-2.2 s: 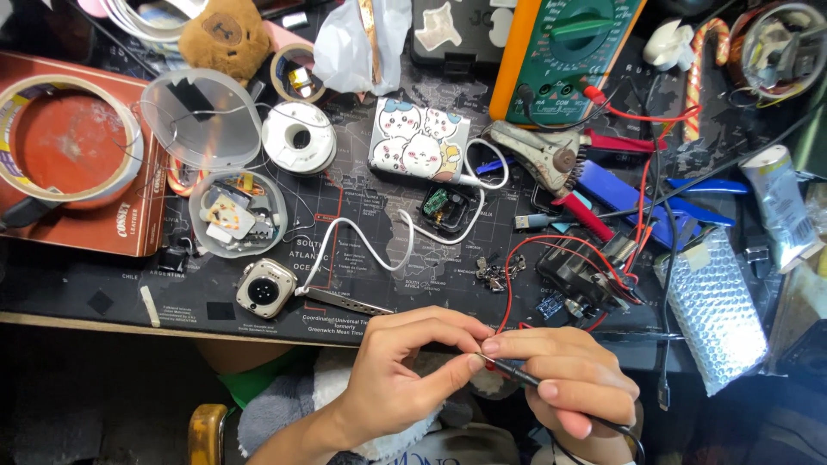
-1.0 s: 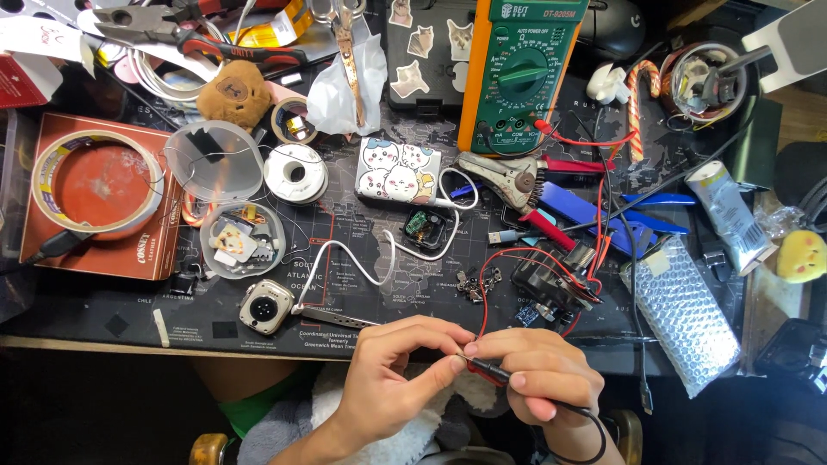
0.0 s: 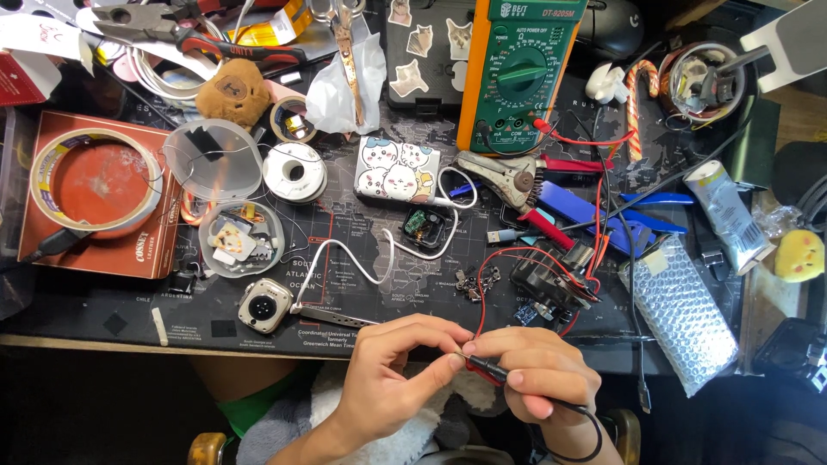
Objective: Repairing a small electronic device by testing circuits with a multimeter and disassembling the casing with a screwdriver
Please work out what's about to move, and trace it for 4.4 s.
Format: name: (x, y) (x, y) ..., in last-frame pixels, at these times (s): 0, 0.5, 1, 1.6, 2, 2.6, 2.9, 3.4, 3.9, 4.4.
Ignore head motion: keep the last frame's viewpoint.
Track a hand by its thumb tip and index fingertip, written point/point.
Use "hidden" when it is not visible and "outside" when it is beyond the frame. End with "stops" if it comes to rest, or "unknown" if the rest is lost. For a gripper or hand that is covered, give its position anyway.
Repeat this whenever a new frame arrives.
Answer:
black multimeter probe: (501, 375) (507, 371) (503, 371) (501, 371) (502, 371) (505, 374) (513, 375) (514, 389) (494, 381) (484, 379)
red multimeter probe: (482, 372) (482, 371) (480, 369) (479, 368) (479, 370) (480, 368) (480, 363) (477, 365) (472, 363) (467, 359)
left hand: (462, 357)/(459, 357) (459, 354)/(455, 354) (458, 352)/(455, 354) (457, 354)/(455, 356) (459, 355)/(455, 357) (457, 351)/(457, 352) (457, 351)/(459, 348) (449, 352)/(451, 348) (444, 350)/(448, 345) (442, 349)/(449, 345)
right hand: (544, 411)/(517, 384) (551, 409)/(527, 383) (546, 408)/(523, 383) (545, 408)/(522, 381) (544, 405)/(519, 381) (548, 416)/(524, 384) (562, 426)/(535, 389) (560, 437)/(534, 403) (526, 421)/(507, 393) (513, 421)/(497, 391)

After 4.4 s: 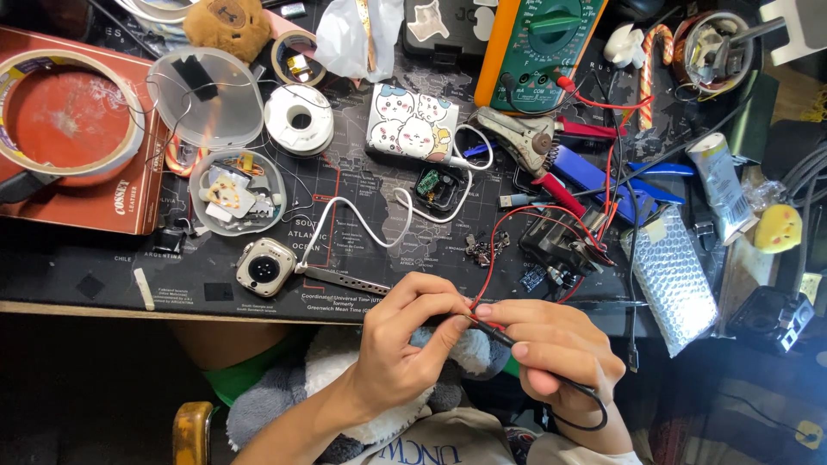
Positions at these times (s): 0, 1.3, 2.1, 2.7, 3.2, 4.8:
black multimeter probe: (509, 342) (507, 340) (507, 340) (530, 344) (547, 347) hidden
red multimeter probe: (491, 323) hidden hidden (499, 332) (499, 361) hidden
thin red wire: (492, 252) (493, 252) (494, 253) (493, 253) (491, 267) (560, 336)
left hand: (461, 314)/(467, 309) (462, 312)/(466, 307) (463, 313)/(466, 308) (463, 316)/(466, 312) (462, 330)/(461, 323) (526, 331)/(526, 323)
right hand: (543, 382)/(520, 354) (534, 373)/(513, 347) (533, 373)/(514, 347) (541, 404)/(522, 365) (494, 382)/(529, 376) outside

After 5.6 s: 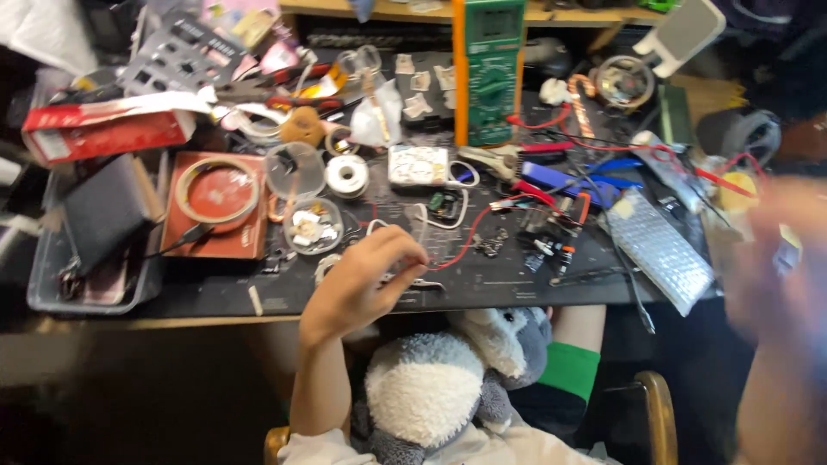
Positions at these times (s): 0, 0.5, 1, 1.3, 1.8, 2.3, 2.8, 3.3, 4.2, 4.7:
thin red wire: (470, 238) (486, 249) stops
silver smartwatch body: (326, 269) (330, 271) (335, 273) (323, 282) (323, 276) (418, 201) (426, 223) (376, 238) (378, 239) (388, 244)
orange and black screwdriver: (578, 220) (578, 220) (578, 220) (578, 220) (578, 220) (578, 220) (693, 193) (477, 239) (443, 248) (453, 250)
left hand: (423, 267)/(423, 264) (355, 257)/(359, 241) (352, 294)/(322, 261) (335, 296)/(316, 264) (306, 280)/(328, 260) (429, 217)/(426, 197) (434, 229)/(429, 211) (365, 206)/(376, 227) (367, 206)/(377, 224) (377, 207)/(388, 225)

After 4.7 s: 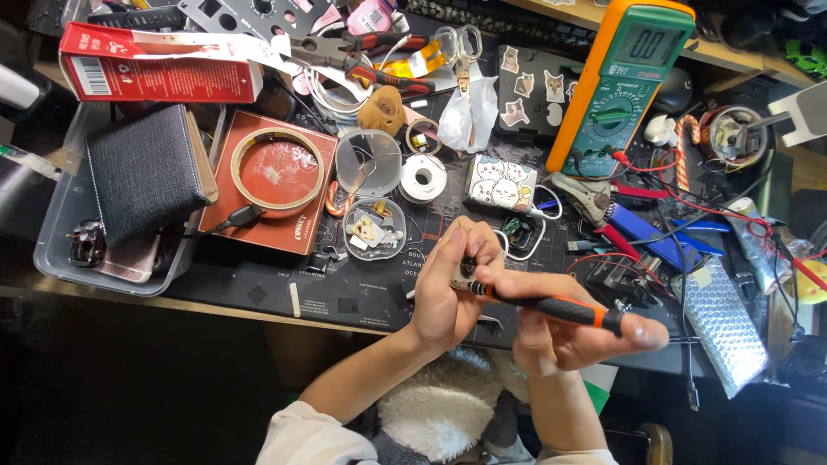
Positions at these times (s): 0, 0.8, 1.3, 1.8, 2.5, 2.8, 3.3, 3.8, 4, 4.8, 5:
orange and black screwdriver: (549, 306) (556, 311) (561, 316) (556, 316) (561, 321) (563, 321) (602, 321) (576, 303) (575, 296) (582, 309) (587, 309)
left hand: (461, 230)/(469, 252) (470, 229)/(476, 252) stops
right hand: (516, 305)/(541, 290) (560, 310)/(545, 290) (564, 329)/(550, 290) (583, 328)/(556, 295) (577, 353)/(559, 299) (567, 349)/(559, 295) (627, 317)/(621, 306) (593, 288)/(584, 286) (601, 273)/(590, 273) (615, 306)/(587, 291) (606, 308)/(587, 288)

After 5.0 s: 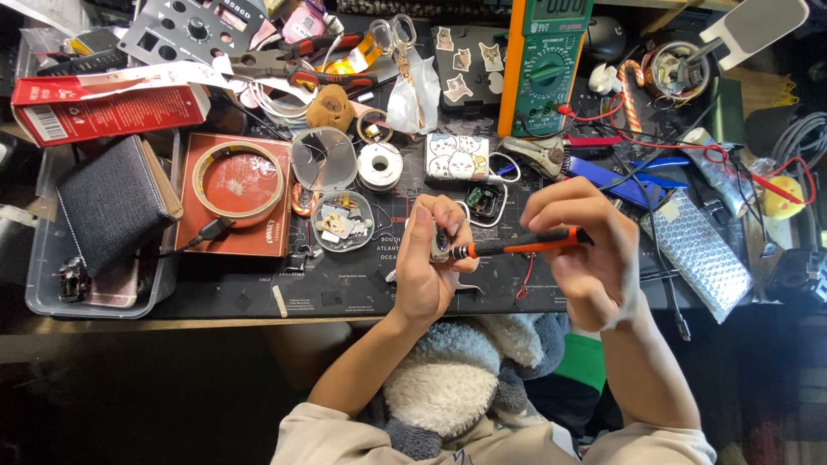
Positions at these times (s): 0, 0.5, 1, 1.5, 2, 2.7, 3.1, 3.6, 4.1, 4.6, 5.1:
silver smartwatch body: (441, 243) (440, 239) (436, 238) (433, 235) (453, 237) (487, 247) (498, 268) (489, 270) (482, 277) (471, 271) (472, 265)
orange and black screwdriver: (523, 243) (521, 238) (518, 233) (596, 227) (585, 245) (632, 301) (555, 277) (549, 301) (561, 305) (575, 307) (574, 296)
left hand: (420, 207)/(439, 223) (414, 205)/(436, 219) (407, 204)/(431, 218) (410, 208)/(436, 222) (457, 235)/(448, 224) (498, 278)/(473, 202) (501, 297)/(495, 221) (495, 302)/(493, 227) (488, 309)/(482, 218) (471, 283)/(479, 221) (442, 247)/(495, 235)
right hand: (548, 242)/(530, 228) (548, 232)/(531, 216) (535, 232)/(521, 209) (617, 234)/(613, 211) (636, 259)/(633, 234) (583, 289)/(594, 269) (510, 294)/(511, 244) (517, 281)/(507, 254) (525, 263)/(519, 246) (529, 259)/(528, 257) (521, 253)/(529, 264)

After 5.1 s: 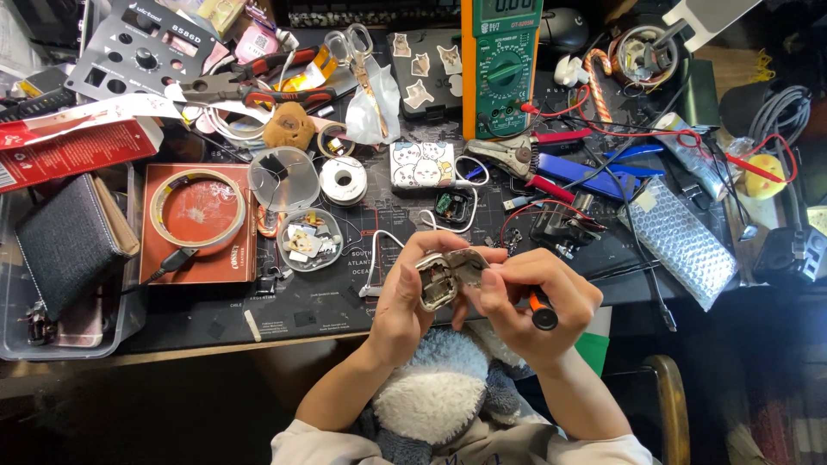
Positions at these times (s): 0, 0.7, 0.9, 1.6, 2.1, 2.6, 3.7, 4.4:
silver smartwatch body: (437, 282) (425, 264) (427, 256) (431, 258) (433, 259) (430, 259) (346, 238) (396, 249)
orange and black screwdriver: (540, 307) (544, 266) (521, 293) (474, 290) (479, 293) (486, 291) (544, 203) (542, 322)
left hand: (404, 266)/(461, 247) (387, 230)/(450, 226) (393, 228)/(454, 220) (402, 237)/(455, 202) (404, 238)/(459, 203) (401, 242)/(459, 204) (298, 231)/(353, 184) (355, 231)/(409, 197)
right hand: (484, 266)/(494, 276) (490, 235)/(505, 232) (473, 255)/(471, 243) (442, 258)/(435, 248) (462, 246)/(430, 259) (452, 261)/(437, 251) (539, 194)/(525, 199) (504, 316)/(508, 284)

